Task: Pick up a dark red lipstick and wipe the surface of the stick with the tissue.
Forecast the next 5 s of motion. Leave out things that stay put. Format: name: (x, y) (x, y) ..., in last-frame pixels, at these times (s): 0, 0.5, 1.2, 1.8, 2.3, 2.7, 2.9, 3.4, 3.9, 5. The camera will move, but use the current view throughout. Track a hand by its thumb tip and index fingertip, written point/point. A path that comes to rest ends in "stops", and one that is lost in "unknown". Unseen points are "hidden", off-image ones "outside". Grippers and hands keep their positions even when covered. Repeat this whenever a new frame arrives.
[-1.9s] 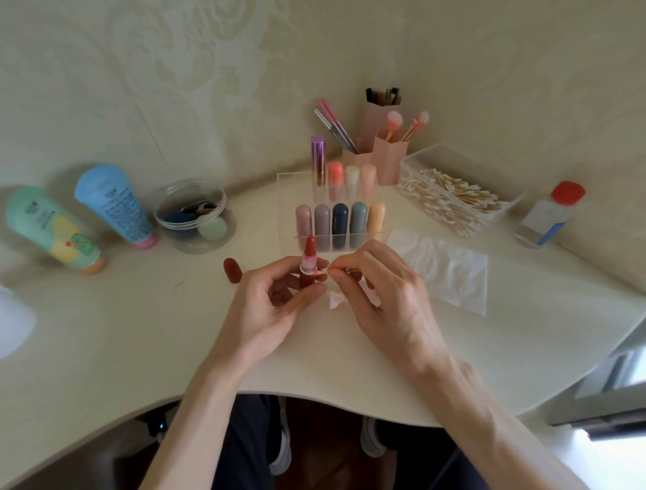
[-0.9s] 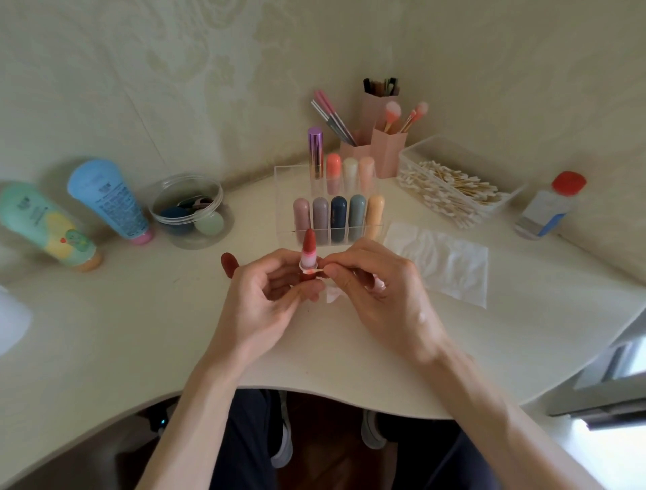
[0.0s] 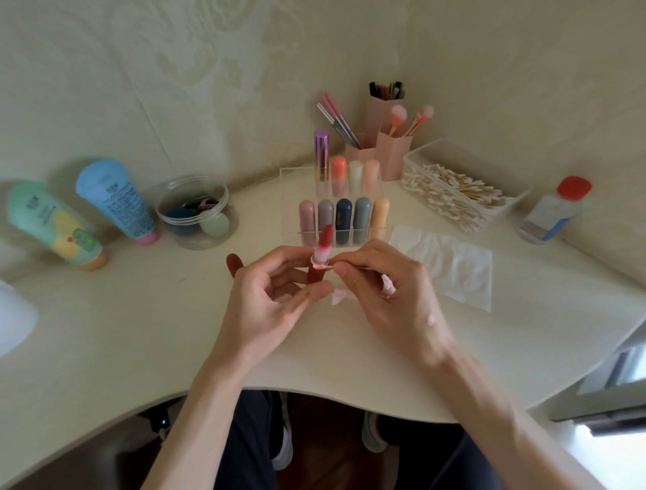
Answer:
stained cotton swab: (332, 267) (331, 268) (331, 270) (332, 270) (348, 262) (344, 267) (348, 264) (348, 265) (352, 267) (353, 272)
left hand: (328, 286)/(320, 258) (324, 282)/(326, 255) (327, 282)/(322, 263) (330, 286)/(322, 260) (319, 278)/(333, 264) (316, 277)/(328, 263) (315, 276)/(329, 263) (313, 276)/(331, 266) (327, 284)/(332, 266) (317, 282)/(315, 270)

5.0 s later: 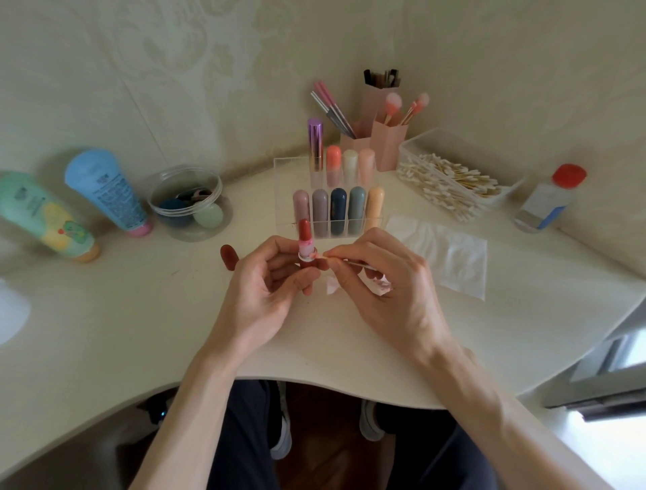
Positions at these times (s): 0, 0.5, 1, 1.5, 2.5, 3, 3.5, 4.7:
dark red lipstick: (307, 249) (307, 249) (306, 244) (310, 247) (330, 240) (298, 235) (286, 235) (277, 241)
stained cotton swab: (347, 262) (349, 259) (349, 261) (352, 256) (429, 248) stops
crumpled stained tissue: (355, 283) (355, 282) (355, 281) (356, 281) (406, 275) (334, 272) stops
left hand: (312, 272)/(310, 260) (311, 272)/(313, 260) (312, 265)/(321, 253) (311, 267)/(327, 262) (337, 260)/(341, 241) (310, 255)/(314, 244) (298, 255)/(303, 242) (272, 242)/(281, 230)
right hand: (339, 257)/(334, 255) (344, 255)/(337, 254) (341, 257)/(336, 253) (345, 255)/(340, 250) (427, 256)/(427, 238) (354, 276)/(354, 260) (310, 267)/(327, 240) (301, 261)/(298, 246)

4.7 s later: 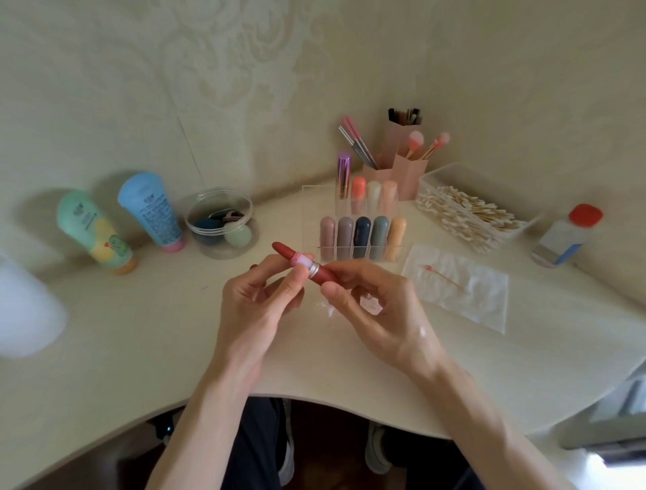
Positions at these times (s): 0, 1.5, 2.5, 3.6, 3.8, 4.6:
dark red lipstick: (307, 265) (327, 287) (341, 276) (330, 250) (316, 235) (321, 249)
dark red lipstick cap: (253, 268) (253, 268) (290, 268) (299, 233) (294, 220) (312, 231)
left hand: (304, 265)/(312, 254) (324, 290)/(319, 286) (293, 271)/(289, 261) (314, 237)/(299, 215) (311, 225)/(291, 215) (322, 239)/(313, 208)
right hand: (328, 285)/(324, 269) (318, 295)/(340, 288) (337, 285)/(349, 278) (349, 277)/(355, 252) (357, 275)/(354, 259) (368, 275)/(359, 259)

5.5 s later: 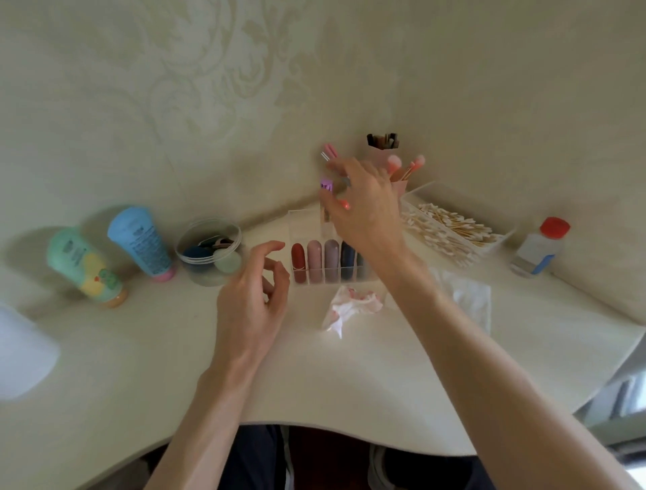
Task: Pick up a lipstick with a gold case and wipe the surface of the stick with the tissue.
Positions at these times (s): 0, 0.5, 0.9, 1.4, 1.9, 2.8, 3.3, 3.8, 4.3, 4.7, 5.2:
gold case lipstick: (327, 214) (318, 185) (305, 292) (307, 282) (330, 270) (317, 280) (311, 283) (304, 285) (307, 277) (280, 282) (287, 281)
purple metallic lipstick cap: (326, 192) (322, 161) (297, 261) (273, 273) (259, 288) (261, 297) stops
left hand: (281, 269)/(282, 247) (270, 269)/(274, 247) (306, 278)/(306, 256) (276, 271)/(286, 266) (272, 296)/(263, 282) (291, 275)/(291, 269) (286, 275)/(292, 269) (280, 276)/(293, 273) (312, 292)/(323, 287) (282, 293)/(291, 308) (287, 295)/(298, 305)
right hand: (325, 190)/(331, 170) (310, 164)/(328, 143) (284, 269)/(291, 245) (316, 298)/(313, 271) (349, 284)/(344, 270) (337, 293)/(326, 277) (339, 287)/(328, 294) (333, 290)/(323, 300) (337, 287)/(322, 309) (341, 319)/(332, 293) (332, 316)/(341, 307)

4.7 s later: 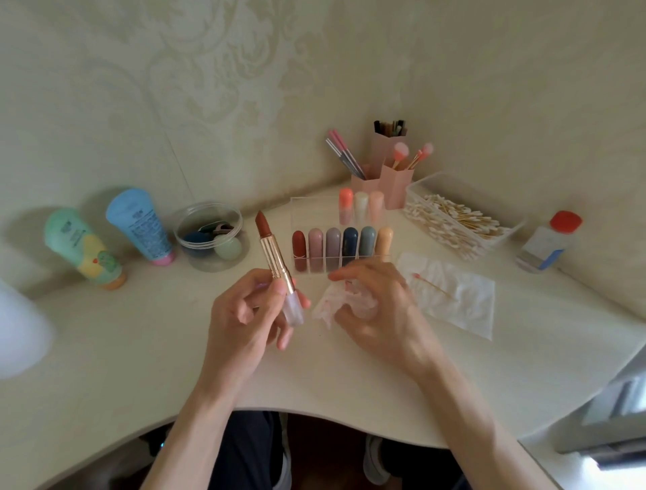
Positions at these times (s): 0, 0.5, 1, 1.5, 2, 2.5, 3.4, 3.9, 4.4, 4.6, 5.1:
crumpled stained tissue: (343, 301) (340, 302) (341, 287) (325, 288) (332, 295) (333, 277) (323, 288) (330, 286) stops
gold case lipstick: (280, 269) (287, 268) (293, 269) (293, 270) (299, 274) (312, 280) (318, 276) (327, 277) stops
left hand: (281, 280)/(290, 295) (286, 282)/(297, 292) (293, 281)/(304, 295) (295, 280)/(304, 290) (297, 280)/(312, 296) (308, 294)/(323, 306) (324, 309)/(339, 294) (340, 319)/(332, 282) (323, 306)/(336, 303) (330, 310)/(312, 299) (334, 310)/(331, 293)
right hand: (341, 308)/(332, 282) (332, 306)/(341, 296) (340, 295)/(340, 274) (335, 293)/(331, 288) (332, 291)/(332, 282) (331, 287)/(342, 273) (328, 284)/(317, 287) (326, 282)/(321, 286) (329, 280)/(323, 296) (330, 273)/(323, 292) (328, 279)/(322, 288)

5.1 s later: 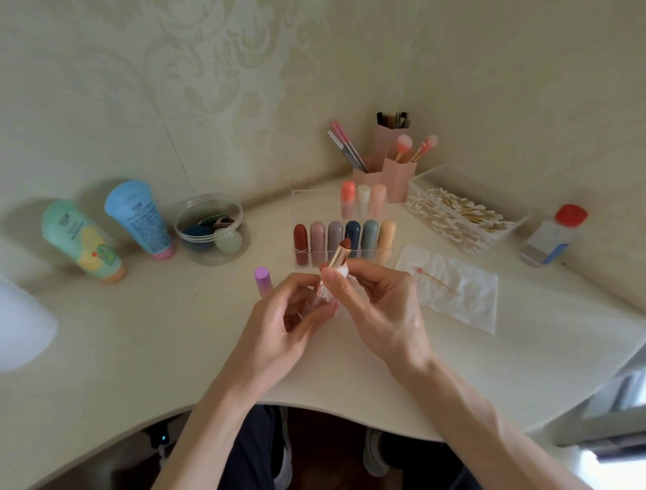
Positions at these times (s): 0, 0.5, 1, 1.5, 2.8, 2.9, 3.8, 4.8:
left hand: (336, 304)/(333, 287) (313, 294)/(329, 292) (324, 305)/(331, 301) (321, 305)/(328, 298) (325, 305)/(319, 297) (328, 306)/(311, 298) (325, 309)/(314, 300) (322, 295)/(323, 293)
right hand: (330, 272)/(324, 282) (342, 266)/(337, 288) (335, 271)/(330, 286) (330, 275)/(327, 288) stops

